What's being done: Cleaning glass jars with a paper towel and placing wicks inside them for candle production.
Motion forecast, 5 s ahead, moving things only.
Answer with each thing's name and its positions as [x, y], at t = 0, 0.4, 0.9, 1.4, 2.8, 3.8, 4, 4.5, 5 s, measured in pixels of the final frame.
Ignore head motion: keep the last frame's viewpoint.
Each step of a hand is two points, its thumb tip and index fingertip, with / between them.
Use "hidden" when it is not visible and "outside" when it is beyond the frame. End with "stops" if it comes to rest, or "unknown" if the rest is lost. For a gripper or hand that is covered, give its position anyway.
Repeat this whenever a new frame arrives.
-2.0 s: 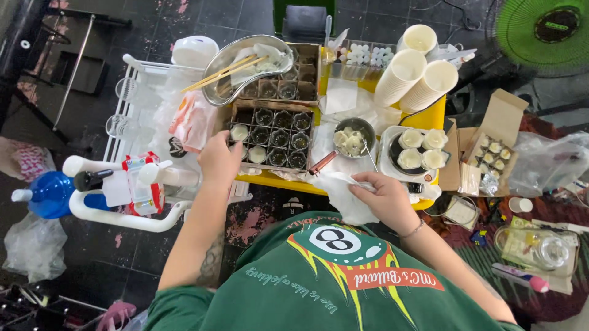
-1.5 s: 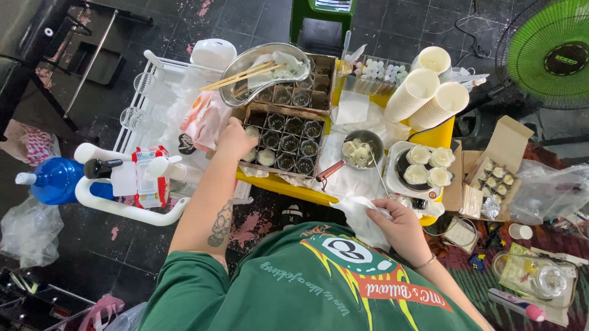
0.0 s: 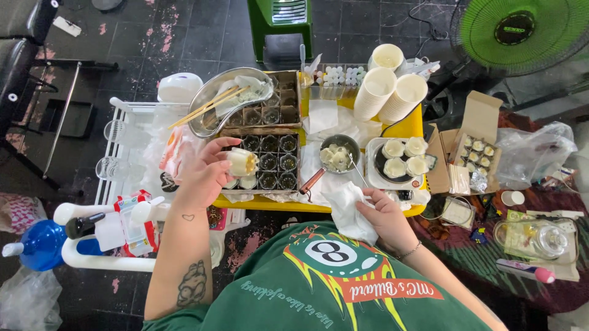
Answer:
white paper towel: [349, 211] [352, 203] [362, 189] [367, 205] [387, 208] [374, 214] [379, 203] [364, 219] [392, 193]
small glass jar of white wax: [240, 163] [327, 172] [370, 191] [369, 194] [399, 218] [379, 204] [398, 219] [356, 202] [252, 131]
left hand: [228, 164]/[236, 142] [309, 175]/[317, 155] [359, 204]/[363, 184] [359, 213]/[368, 195] [388, 229]/[395, 214] [365, 216]/[371, 198] [383, 230]/[391, 215] [349, 222]/[366, 207] [256, 143]/[253, 121]
right hand: [358, 203]/[354, 196] [364, 194]/[355, 184] [382, 185]/[365, 180] [373, 194]/[369, 188] [403, 204]/[388, 197] [389, 209]/[376, 204] [395, 205]/[378, 200] [374, 206]/[366, 203] [409, 193]/[404, 182]

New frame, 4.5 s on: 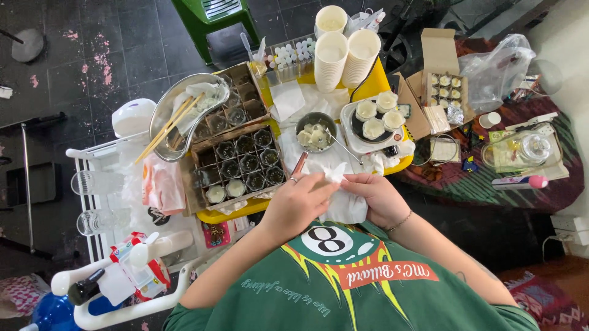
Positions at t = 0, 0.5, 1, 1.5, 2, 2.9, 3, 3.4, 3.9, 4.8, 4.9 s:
white paper towel: [342, 195] [360, 162] [268, 173] [265, 166] [284, 181] [282, 176] [284, 180] [295, 187] [292, 183] [321, 182] [321, 183]
small glass jar of white wax: [318, 188] [198, 150] [256, 182] [260, 182] [256, 177] [269, 195] [270, 198] [274, 200] [285, 203] [290, 192] [292, 192]
left hand: [325, 205]/[335, 186] [205, 159]/[193, 137] [261, 186]/[257, 168] [264, 199]/[269, 184] [258, 189]/[262, 175] [271, 215]/[281, 201] [271, 214]/[281, 203] [272, 216]/[282, 204] [279, 220]/[293, 210] [292, 202]/[290, 182] [291, 200]/[293, 180]
right hand: [347, 180]/[340, 179] [375, 157]/[368, 148] [285, 178]/[273, 168] [284, 174]/[270, 175] [298, 185]/[286, 181] [293, 187]/[283, 185] [292, 188]/[284, 188] [299, 195]/[294, 190] [308, 189]/[292, 187] [316, 191]/[309, 176] [318, 195]/[313, 185]

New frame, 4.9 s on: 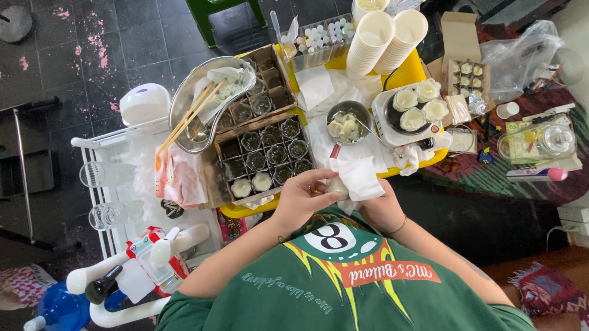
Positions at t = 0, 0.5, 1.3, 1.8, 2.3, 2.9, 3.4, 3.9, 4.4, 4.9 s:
white paper towel: [357, 177] [353, 192] [362, 169] [368, 175] [370, 156] [386, 156] [382, 151] [424, 155] [423, 160] [376, 167]
small glass jar of white wax: [335, 188] [332, 193] [357, 188] [351, 181] [337, 171] [343, 171] [364, 167] [328, 122] [302, 90] [302, 89]
left hand: [334, 195]/[335, 175] [327, 193]/[335, 177] [369, 206]/[380, 192] [367, 197]/[375, 179] [340, 173]/[337, 156] [342, 168]/[350, 151] [390, 180]/[402, 163] [317, 101]/[312, 83] [314, 97]/[303, 80] [235, 203]/[216, 202]
right hand: [355, 190]/[349, 179] [355, 195]/[349, 183] [375, 174]/[360, 172] [371, 178]/[361, 178] [381, 148]/[353, 148] [402, 155]/[381, 147] [386, 154]/[374, 152] [437, 154]/[421, 141] [437, 157]/[420, 145] [386, 160]/[370, 156]

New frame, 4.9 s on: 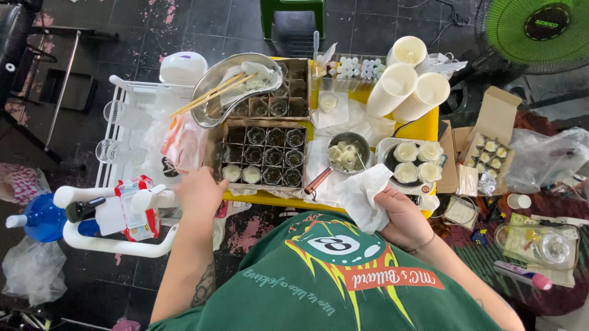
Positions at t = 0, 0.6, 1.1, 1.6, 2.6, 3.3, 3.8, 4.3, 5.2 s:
white paper towel: [363, 196] [362, 196] [368, 196] [373, 199] [374, 174] [377, 174] [378, 171] [400, 177] [371, 171]
small glass jar of white wax: [231, 172] [229, 174] [225, 165] [297, 171] [365, 183] [365, 180] [365, 175] [360, 164] [364, 178]
left hand: [226, 181]/[209, 174] [234, 182]/[219, 172] [231, 174]/[214, 163] [280, 167]/[301, 149] [361, 198]/[364, 173] [359, 195]/[362, 175] [361, 189]/[367, 159] [354, 180]/[353, 150] [356, 194]/[369, 175]
right hand: [374, 194]/[361, 184] [371, 194]/[359, 182] [380, 192]/[368, 181] [385, 193]/[370, 183] [374, 180]/[366, 177] [375, 187]/[366, 170] [398, 177]/[376, 168] [402, 183]/[408, 167] [375, 180]/[370, 173]

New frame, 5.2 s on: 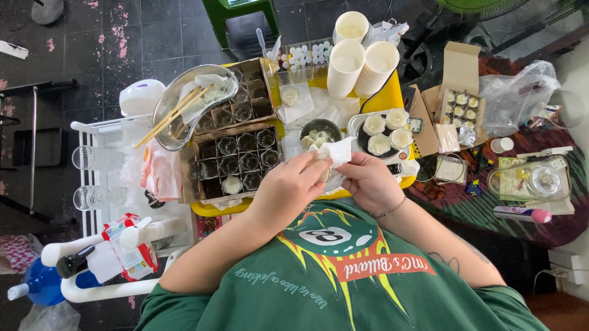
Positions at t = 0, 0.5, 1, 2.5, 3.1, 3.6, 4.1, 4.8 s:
white paper towel: [336, 155] [391, 181] [407, 177] [363, 165] [347, 173] [335, 172] [334, 155] [345, 162]
small glass jar of white wax: [321, 166] [317, 122] [314, 92] [307, 92] stops
small glass jar of white wax: [232, 185] hidden hidden [225, 182] [251, 177] [301, 168] [323, 171] [294, 164]
left hand: [321, 183]/[327, 161] [311, 103]/[314, 80] [312, 105]/[307, 91] [231, 194]/[212, 187] [241, 188]/[246, 162] [294, 189]/[295, 154] [323, 184]/[320, 158] [291, 183]/[285, 148]
right hand: [342, 164]/[336, 158] [400, 181]/[395, 164] [421, 173]/[413, 160] [376, 159]/[369, 146] [361, 164]/[354, 156] [350, 162]/[334, 153] [344, 159]/[334, 150] [364, 162]/[360, 143]

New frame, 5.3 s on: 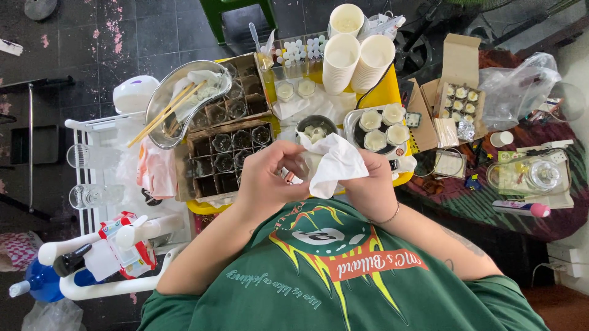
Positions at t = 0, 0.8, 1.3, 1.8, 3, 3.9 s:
white paper towel: [333, 162] [349, 154] [329, 155] [341, 140] [341, 140] [343, 162]
small glass jar of white wax: [309, 165] [310, 168] [308, 179] [307, 178] [315, 170] [295, 130]
left hand: [314, 183]/[305, 154] [301, 188]/[299, 152] [320, 184]/[306, 159] [299, 193]/[299, 159] [306, 184]/[309, 156] [302, 144]/[292, 118]
right hand: [332, 175]/[330, 157] [351, 165]/[357, 146] [335, 170]/[332, 156] [349, 146]/[342, 120] [342, 144]/[333, 127] [350, 175]/[344, 162]

